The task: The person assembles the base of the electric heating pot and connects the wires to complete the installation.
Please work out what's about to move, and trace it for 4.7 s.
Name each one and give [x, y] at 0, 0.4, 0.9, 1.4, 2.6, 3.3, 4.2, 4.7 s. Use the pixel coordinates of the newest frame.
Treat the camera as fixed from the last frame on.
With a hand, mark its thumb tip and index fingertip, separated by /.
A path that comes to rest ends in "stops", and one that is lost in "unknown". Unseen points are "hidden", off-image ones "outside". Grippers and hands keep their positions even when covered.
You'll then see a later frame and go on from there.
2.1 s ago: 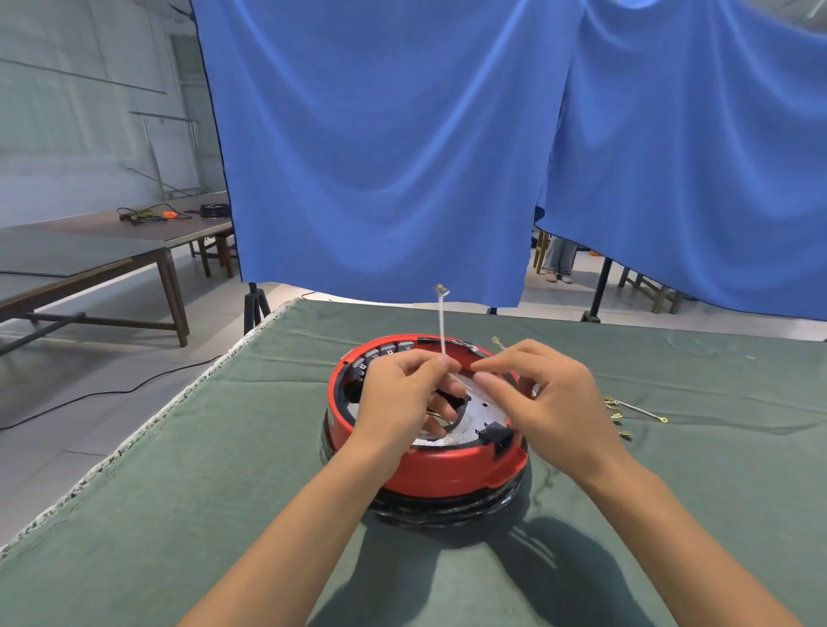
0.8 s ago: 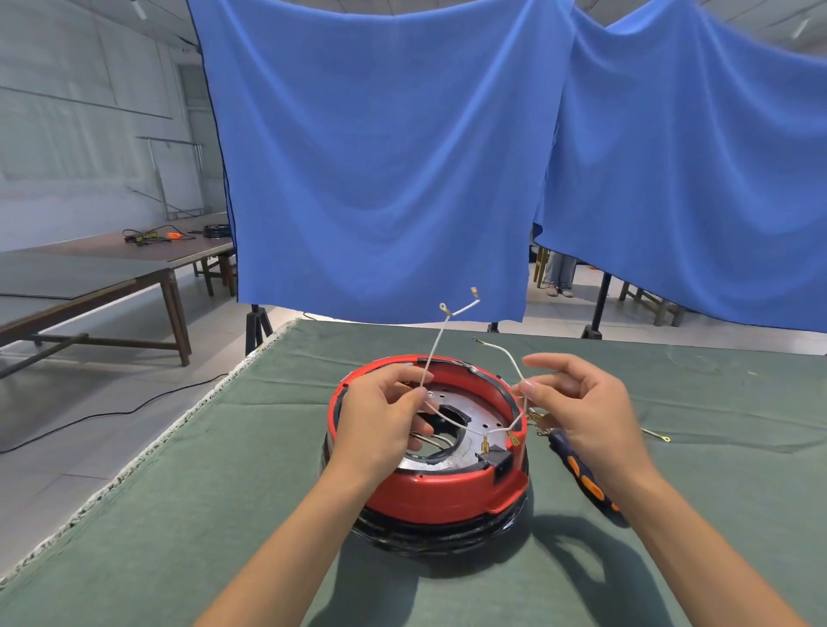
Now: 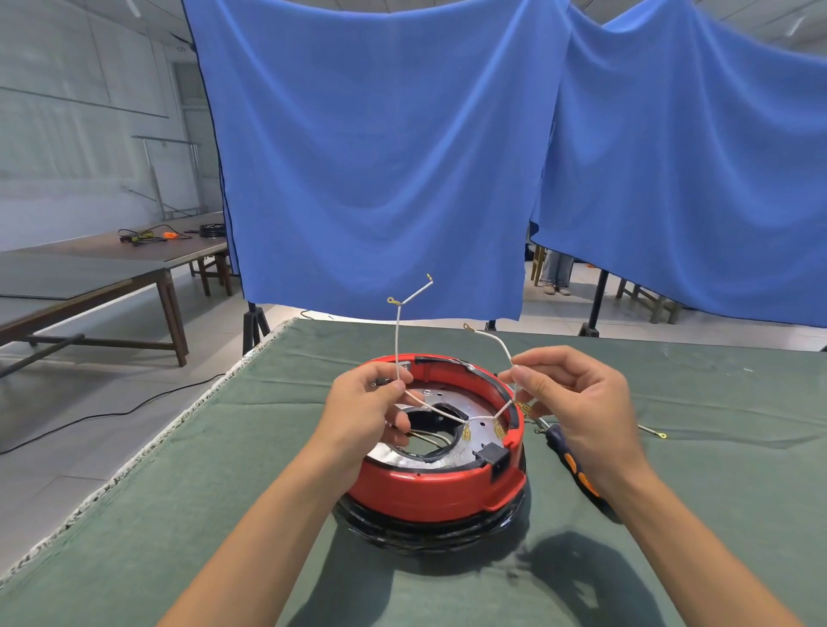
red and black electric pot base: [429, 459] [429, 459] [429, 459] [427, 457] [453, 494] [453, 494] [454, 491] [458, 504]
white wire harness with brass terminals: [452, 416] [445, 401] [417, 423] [454, 364] [436, 390] [408, 450] [416, 458] [415, 476]
left hand: [399, 383]/[411, 382] [398, 365]/[406, 364] [388, 367]/[397, 363] [361, 415]/[372, 382] [407, 352]/[419, 351] [406, 375]/[414, 391] [383, 383]/[382, 371] [366, 403]/[373, 371]
right hand: [510, 370]/[513, 365] [499, 375]/[489, 383] [444, 443]/[455, 450] [457, 387]/[465, 416] [478, 323]/[472, 330] [450, 358]/[456, 364] [431, 381]/[446, 400] [437, 390]/[425, 404]

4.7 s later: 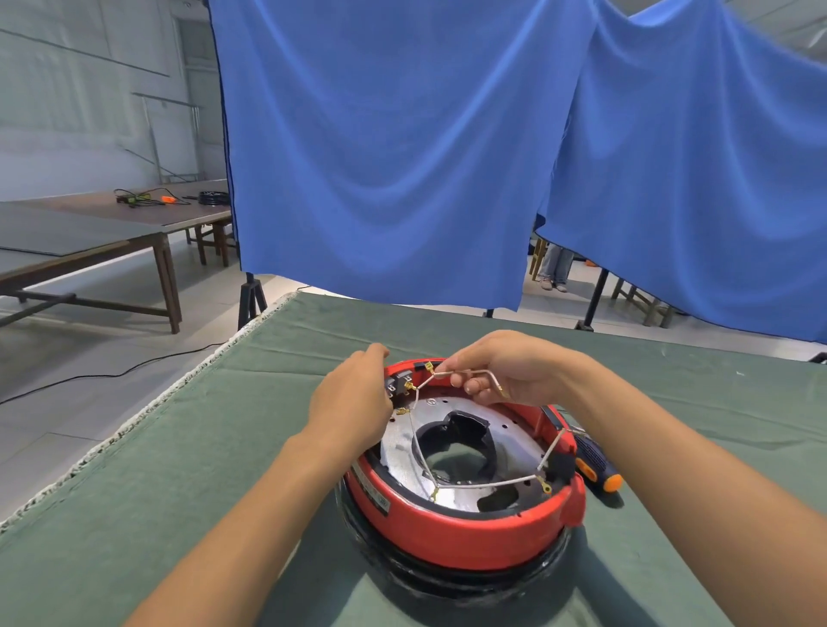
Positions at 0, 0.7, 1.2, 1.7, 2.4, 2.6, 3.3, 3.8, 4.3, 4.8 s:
red and black electric pot base: [460, 478] [471, 503] stops
white wire harness with brass terminals: [419, 450] [399, 477] [386, 480] [387, 477] [389, 474] [392, 470] [390, 465] stops
left hand: [374, 377]/[382, 346] [392, 384]/[415, 378] [397, 386]/[403, 369] [401, 385]/[404, 368] stops
right hand: [445, 369]/[432, 382] [454, 418]/[457, 421] [415, 424]/[423, 432] [412, 419]/[417, 425] [410, 424]/[416, 427] [413, 413]/[422, 415] [410, 421]/[418, 419] [412, 424]/[419, 423] [411, 417]/[419, 413] [418, 388]/[426, 400]

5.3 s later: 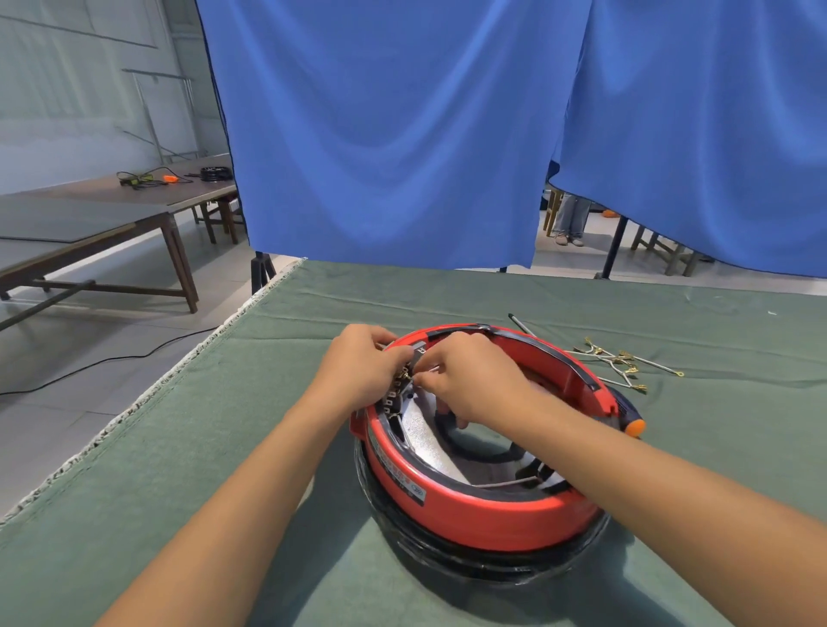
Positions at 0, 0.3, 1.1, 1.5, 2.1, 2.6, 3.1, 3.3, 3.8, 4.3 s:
white wire harness with brass terminals: [419, 416] [418, 417] [409, 434] [408, 435] [408, 435] [408, 436] [413, 438] stops
left hand: [413, 346]/[415, 354] [411, 345]/[414, 353] [401, 333]/[411, 349] [401, 333]/[411, 349] [400, 330]/[404, 358] [391, 334]/[370, 374] [399, 340]/[376, 371] [401, 340]/[380, 372] [399, 341]/[377, 376] [398, 337]/[379, 367]
right hand: [418, 370]/[413, 384] [408, 373]/[410, 387] [410, 376]/[412, 385] [409, 376]/[412, 382] [403, 376]/[418, 385] [399, 377]/[409, 383] [417, 377]/[415, 388] stops

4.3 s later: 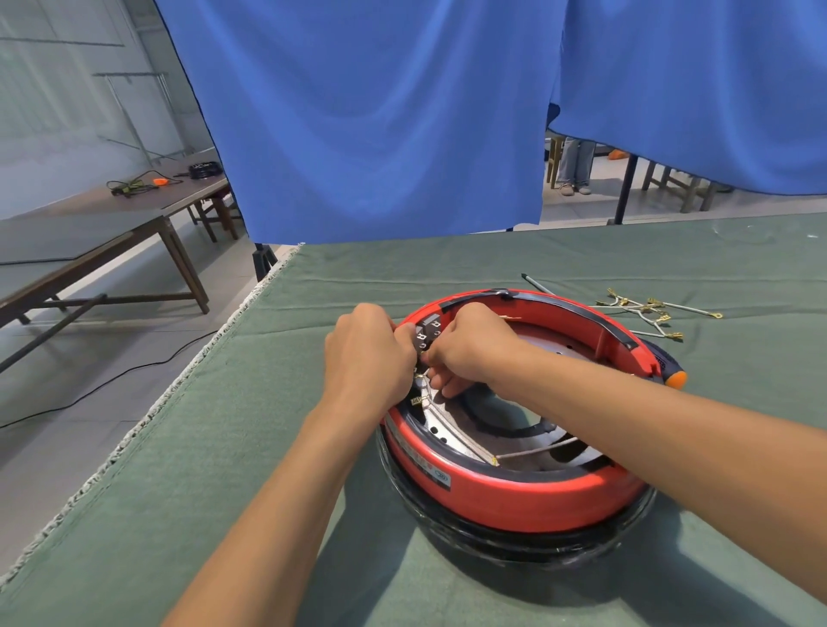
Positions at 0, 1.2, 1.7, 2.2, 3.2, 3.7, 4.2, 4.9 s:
left hand: [406, 314]/[390, 348] [409, 312]/[394, 342] [413, 326]/[412, 347] [410, 326]/[401, 364] [410, 326]/[388, 359] [407, 321]/[395, 350] [412, 325]/[374, 363] [408, 333]/[363, 383]
right hand: [432, 353]/[429, 364] [442, 342]/[444, 361] [419, 369]/[418, 374] [414, 368]/[412, 364] [420, 352]/[416, 356] [418, 360]/[421, 370] [422, 377]/[431, 384] [409, 391]/[409, 385]

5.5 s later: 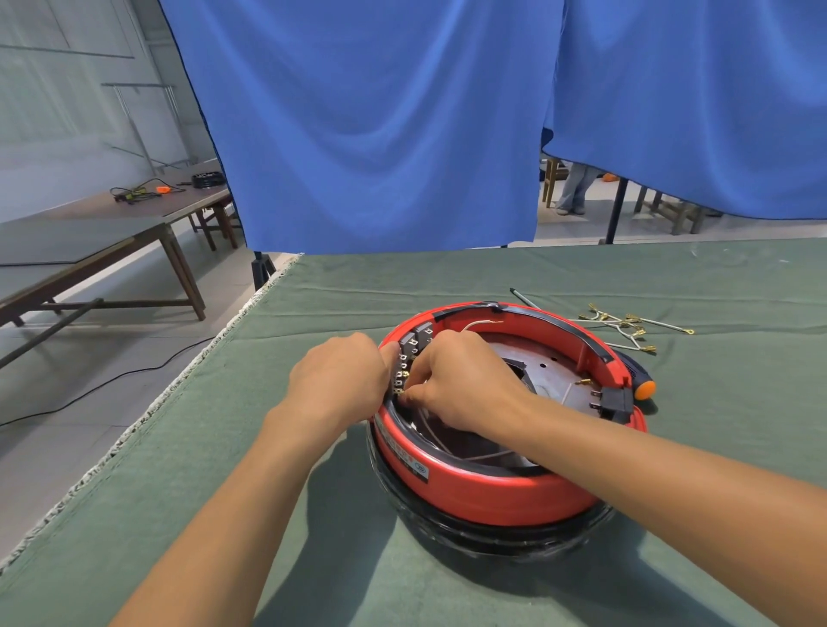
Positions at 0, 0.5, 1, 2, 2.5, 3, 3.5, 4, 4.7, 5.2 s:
white wire harness with brass terminals: [430, 429] [435, 420] [430, 419] [428, 420] [426, 420] [417, 415] [418, 415] [416, 413] [416, 411] [420, 407]
right hand: [397, 389]/[401, 392] [409, 387]/[412, 392] [407, 387]/[418, 401] [408, 389]/[409, 398] [405, 387]/[410, 400] [406, 386]/[407, 401] [418, 391]/[432, 405] [411, 388]/[419, 412] [409, 386]/[416, 410] [420, 382]/[425, 392]

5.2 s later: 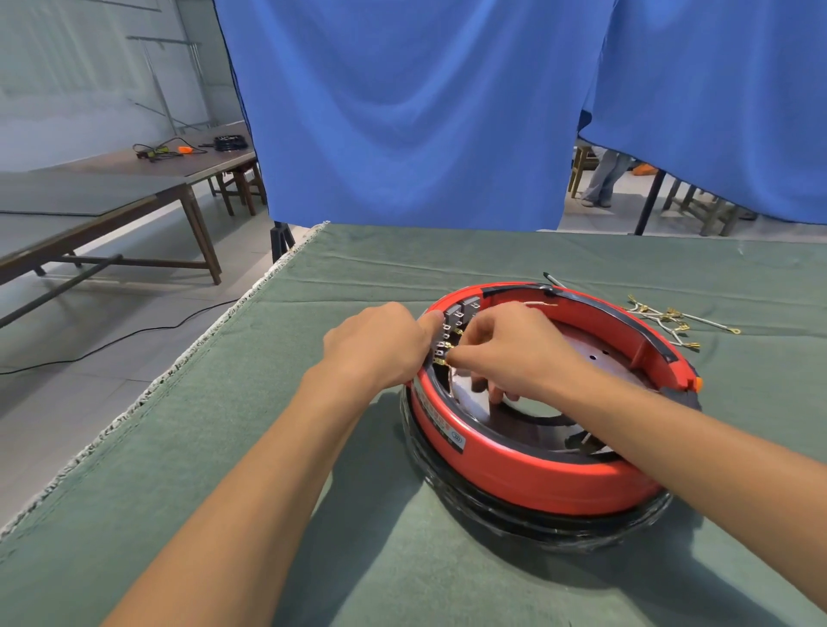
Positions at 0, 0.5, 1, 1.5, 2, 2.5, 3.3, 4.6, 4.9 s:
red and black electric pot base: [545, 414] [549, 416] [546, 413] [545, 408] [487, 418] [446, 426] [450, 411] stops
white wire harness with brass terminals: [452, 383] [454, 387] [454, 386] [460, 346] [415, 355] [460, 454] [486, 439] [477, 435] [479, 436]
left hand: [438, 307]/[398, 351] [430, 296]/[392, 346] [431, 297]/[395, 344] [448, 280]/[416, 287] [573, 388]/[585, 392] [517, 379]/[525, 390] [510, 383]/[516, 399] [523, 370]/[539, 369] [526, 370]/[537, 373]
right hand: [454, 358]/[459, 368] [443, 354]/[452, 368] [441, 354]/[451, 370] [601, 320]/[590, 319] [596, 333]/[567, 310] [539, 315]/[514, 309] [532, 311]/[515, 306] stops

